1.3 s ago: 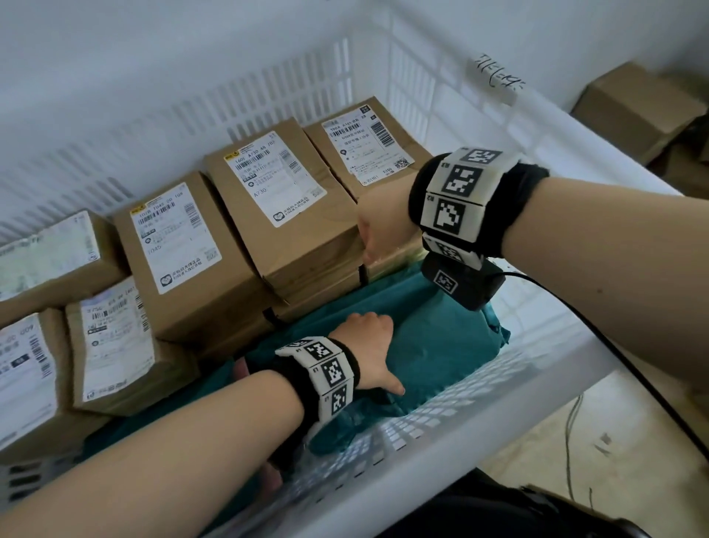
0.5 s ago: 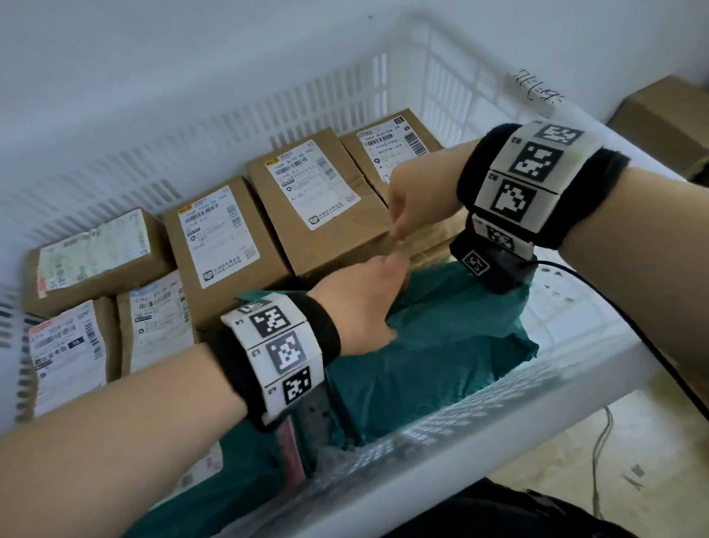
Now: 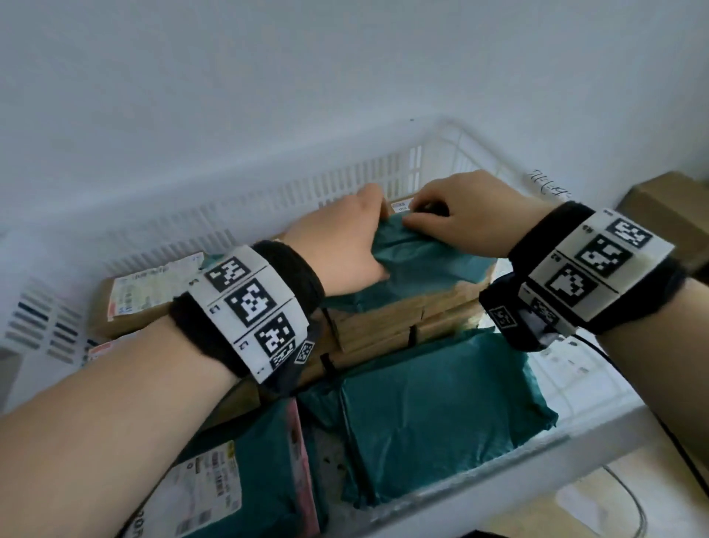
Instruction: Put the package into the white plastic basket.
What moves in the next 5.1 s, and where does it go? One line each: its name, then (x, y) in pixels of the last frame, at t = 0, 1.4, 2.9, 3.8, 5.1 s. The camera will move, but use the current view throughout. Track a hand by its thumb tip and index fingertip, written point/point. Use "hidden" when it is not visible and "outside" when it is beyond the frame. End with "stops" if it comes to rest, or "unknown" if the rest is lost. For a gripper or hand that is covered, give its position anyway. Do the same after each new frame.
teal mailer with orange handwriting on label: (382, 266) (319, 300) stops
teal mailer with yellow-cornered label: (438, 410) (432, 408) (343, 216) (349, 226) (349, 226)
teal mailer with plain white label: hidden hidden (389, 392) (412, 394) (418, 423)
left hand: (393, 265)/(384, 216) (389, 416)/(378, 379) (322, 278)/(311, 221) (373, 439)/(368, 390) (404, 405)/(415, 393)
right hand: (401, 215)/(410, 216) (418, 325)/(423, 331) (379, 238)/(349, 201) (394, 324)/(420, 339) (398, 332)/(410, 338)

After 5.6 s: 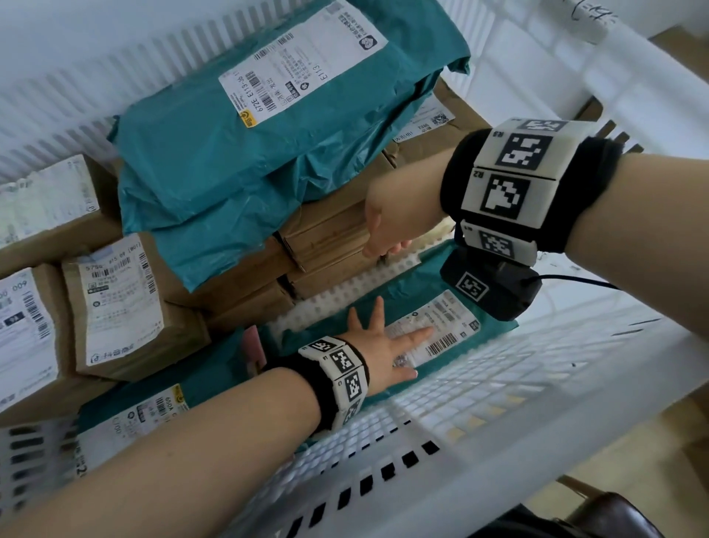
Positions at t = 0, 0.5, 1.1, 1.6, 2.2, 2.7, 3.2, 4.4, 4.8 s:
teal mailer with orange handwriting on label: (260, 216) (260, 216) (260, 216) (260, 216) (260, 216) (260, 216) (260, 216) (267, 129) (319, 162)
teal mailer with yellow-cornered label: (290, 98) (290, 98) (290, 98) (275, 58) (344, 163) (368, 283) (397, 334) (403, 365) (403, 365)
teal mailer with plain white label: (404, 333) (406, 334) (397, 361) (397, 361) (397, 361) (397, 361) hidden hidden hidden
left hand: (416, 372)/(430, 326) (425, 381)/(434, 323) (342, 229)/(355, 220) (210, 137)/(182, 38) (262, 172)/(348, 50) (327, 277)/(360, 228) (370, 393)/(376, 333) (313, 214)/(251, 102) (336, 223)/(280, 114)
right hand: (358, 244)/(386, 256) (355, 244)/(390, 250) (317, 116)/(346, 131) (370, 58)/outside (449, 120)/(381, 151) (420, 278)/(420, 250) (417, 330)/(396, 297) (334, 108)/(354, 32) (368, 72)/(413, 15)

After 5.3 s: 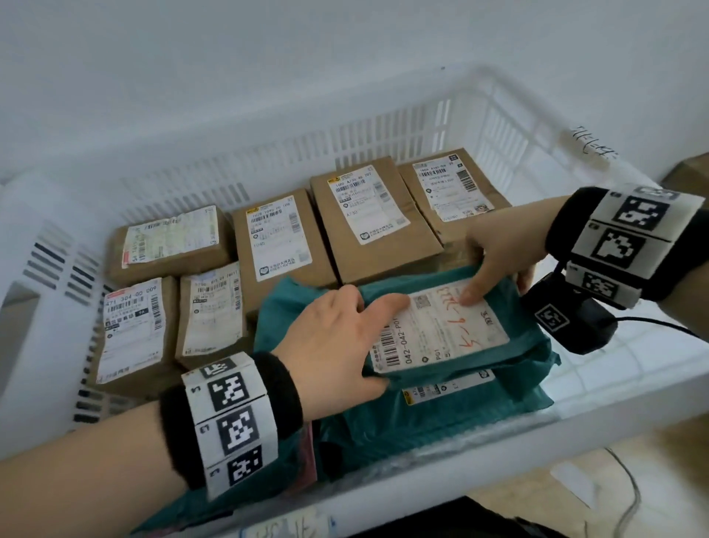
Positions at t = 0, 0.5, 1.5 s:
teal mailer with orange handwriting on label: (410, 333) (410, 349) (398, 348)
left hand: (393, 368)/(406, 286) (393, 376)/(400, 314) (365, 378)/(386, 323)
right hand: (460, 304)/(478, 287) (455, 327)/(455, 298) (426, 360)/(413, 342)

